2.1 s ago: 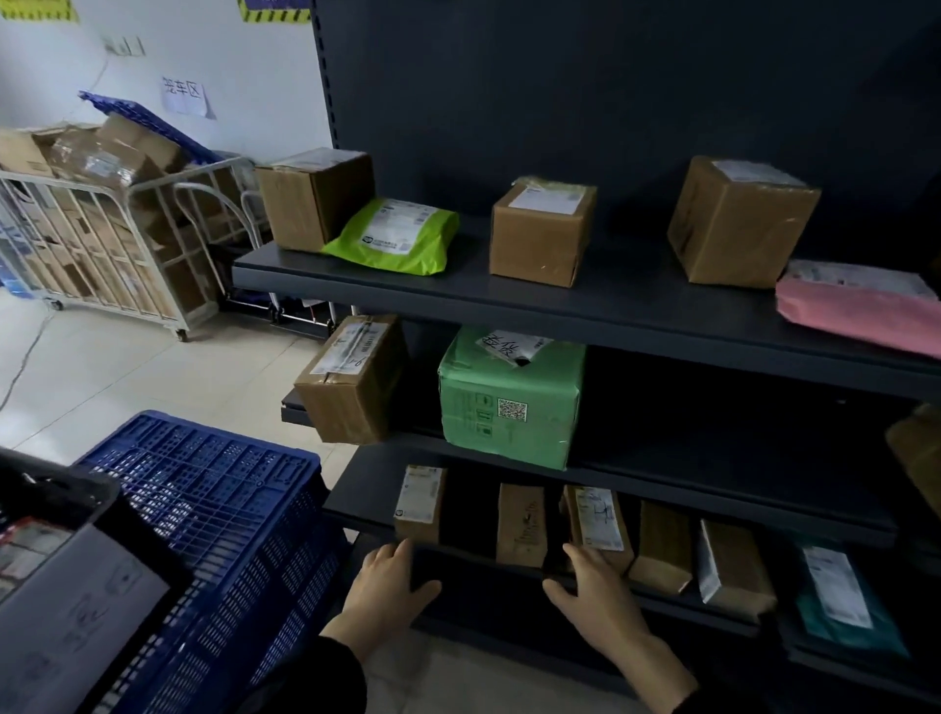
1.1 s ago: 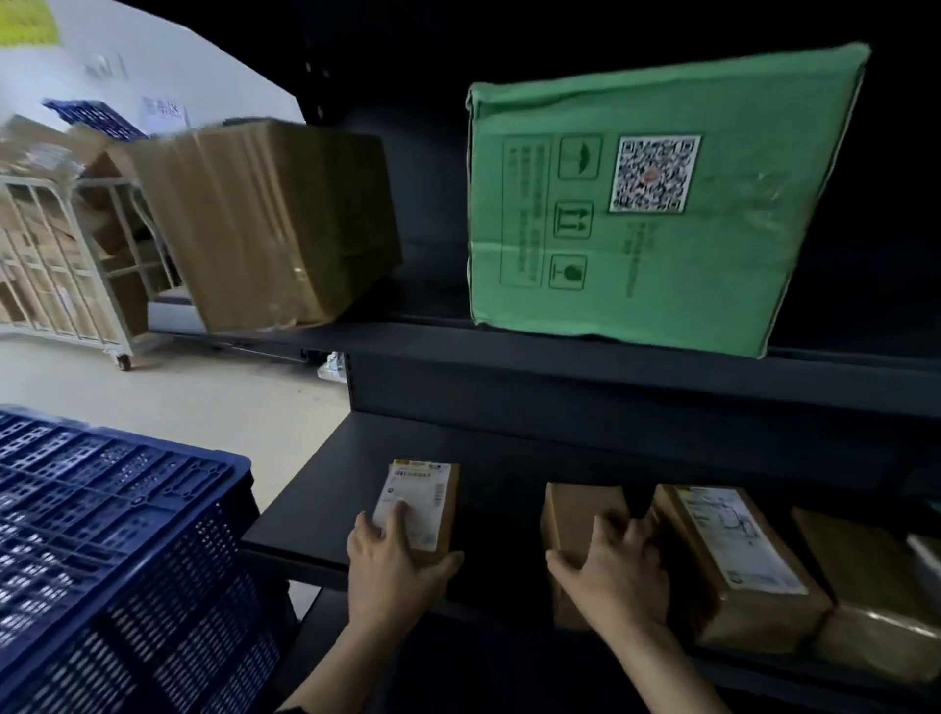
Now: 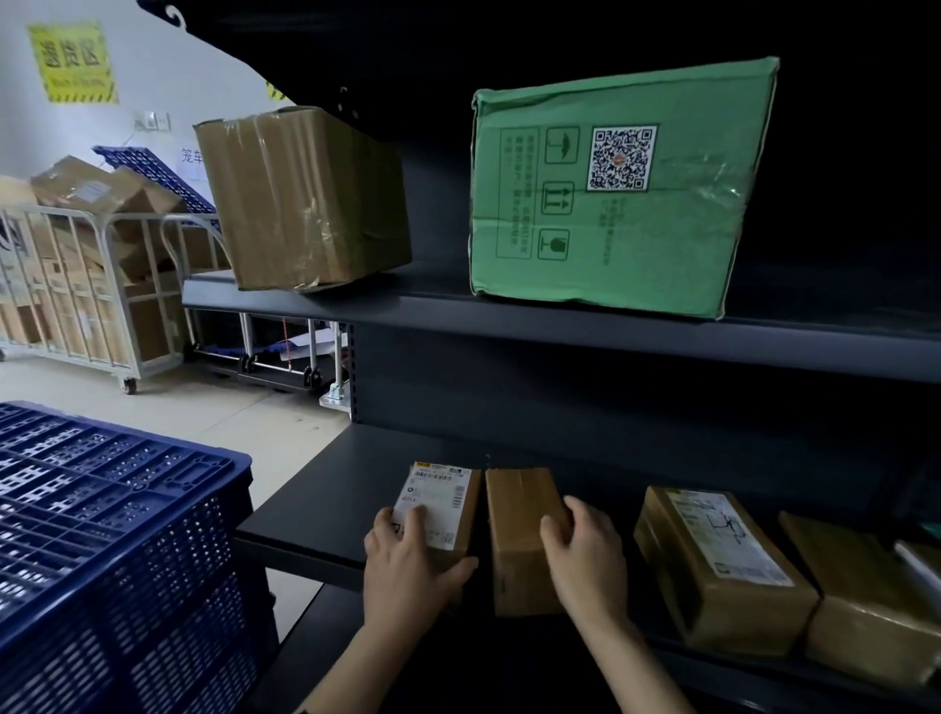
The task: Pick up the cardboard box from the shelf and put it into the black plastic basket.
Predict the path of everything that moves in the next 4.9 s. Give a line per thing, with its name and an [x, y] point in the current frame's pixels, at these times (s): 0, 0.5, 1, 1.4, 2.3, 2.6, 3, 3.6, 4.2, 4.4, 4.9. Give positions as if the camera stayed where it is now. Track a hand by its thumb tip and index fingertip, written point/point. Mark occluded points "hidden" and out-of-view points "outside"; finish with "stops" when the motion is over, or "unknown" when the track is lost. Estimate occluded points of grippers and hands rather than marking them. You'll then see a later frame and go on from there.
small cardboard box with red-bordered sticker: [526, 539] [535, 534] [532, 540] [538, 522] [616, 513] [594, 535] [571, 538] [554, 488] [610, 460] [611, 472] [596, 482]
small cardboard box with scribbled label: [723, 567] [723, 567] [723, 567] [723, 567] [723, 567] [712, 565] [655, 570] [672, 562] stops
small taped cardboard box with white label: [862, 596] [862, 596] [862, 596] [862, 596] [862, 596] [862, 596] [862, 596] [862, 596] [798, 572] [797, 592] [798, 579]
left hand: [474, 552]/[421, 501] [470, 566]/[415, 511] [469, 563]/[416, 509] [471, 564]/[413, 511] [608, 535]/[586, 512] [579, 546]/[561, 529] [558, 546]/[545, 529] [536, 492]/[540, 492] [596, 460]/[589, 456] [598, 470]/[589, 467] [580, 481]/[573, 480]
right hand: [547, 508]/[571, 489] [556, 524]/[566, 520] [510, 529]/[561, 495] [554, 521]/[565, 514] [654, 524]/[640, 518] [735, 551]/[780, 534] [654, 560]/[690, 550] [731, 548]/[784, 524] [854, 568]/[845, 577] [874, 595]/[851, 610] [856, 557]/[845, 565]

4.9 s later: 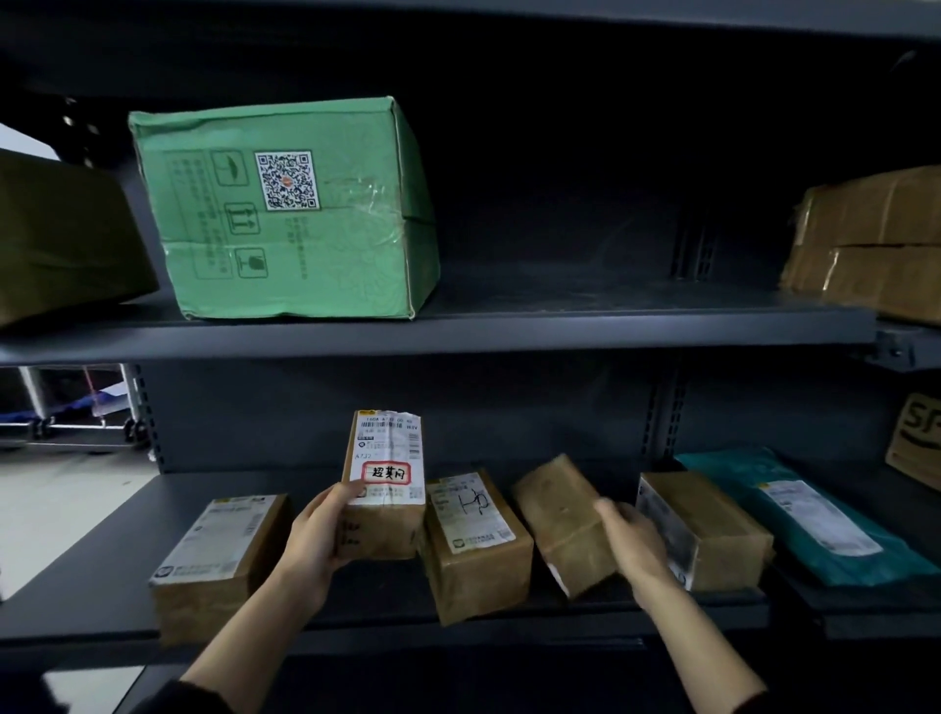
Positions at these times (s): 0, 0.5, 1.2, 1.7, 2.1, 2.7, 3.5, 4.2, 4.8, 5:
small cardboard box with red-bordered sticker: [384, 483] [384, 490] [388, 486] [386, 490] [394, 483] [508, 460] [759, 514] [669, 581] stops
small taped cardboard box with white label: [566, 526] [563, 533] [564, 489] [560, 520] [568, 514] stops
small cardboard box with printed white label: [704, 530] [704, 530] [704, 530] [704, 530] [704, 530] [704, 530] [704, 530] [692, 520] [705, 535] [722, 546]
left hand: [363, 485]/[367, 485] [362, 493]/[367, 493] [370, 495]/[374, 485] [367, 500]/[376, 492] [370, 489]/[380, 488] [473, 452]/[454, 473] [778, 531]/[708, 534] [681, 628]/[633, 589] stops
right hand: [594, 497]/[597, 505] [566, 508]/[592, 495] [588, 490]/[597, 486] [582, 510]/[573, 517] [613, 506]/[618, 520] [785, 398]/[768, 415] outside/[920, 475] [687, 549]/[701, 508] [683, 552]/[686, 513] [738, 537]/[725, 518]

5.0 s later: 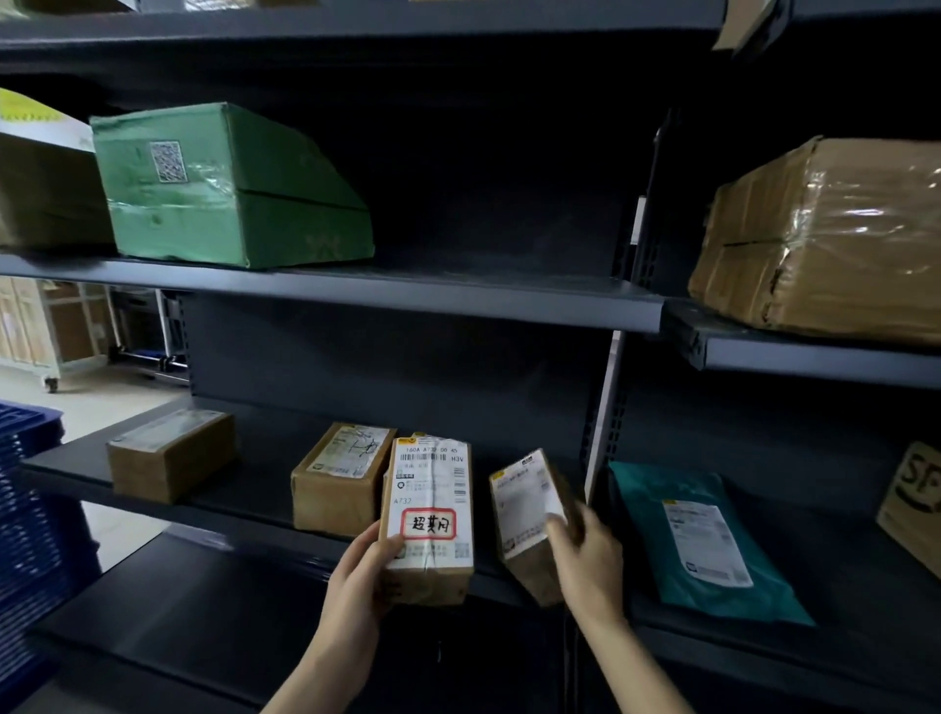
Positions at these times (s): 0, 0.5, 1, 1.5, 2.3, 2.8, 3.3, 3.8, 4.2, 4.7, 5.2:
small cardboard box with red-bordered sticker: [428, 520] [432, 515] [456, 516] [535, 525] [571, 528] [563, 501] [632, 322] outside outside outside outside
small cardboard box with printed white label: [535, 523] [550, 520] [523, 489] [523, 489] [523, 489] [523, 489] hidden hidden hidden hidden hidden
teal plastic mailer bag: [703, 540] [703, 540] [703, 540] [712, 540] [767, 560] [777, 509] [777, 509] [777, 509] hidden hidden hidden
left hand: [403, 549]/[409, 523] [410, 539]/[413, 515] [428, 540]/[436, 516] [509, 550]/[519, 529] [544, 550]/[555, 528] [540, 512]/[543, 503] [625, 307]/[585, 364] outside unknown
right hand: [547, 515]/[557, 503] [577, 522]/[567, 517] [588, 502]/[603, 499] [731, 600]/[716, 593] [766, 607]/[749, 602] [679, 540]/[705, 525] [707, 327]/[662, 330] outside outside outside outside

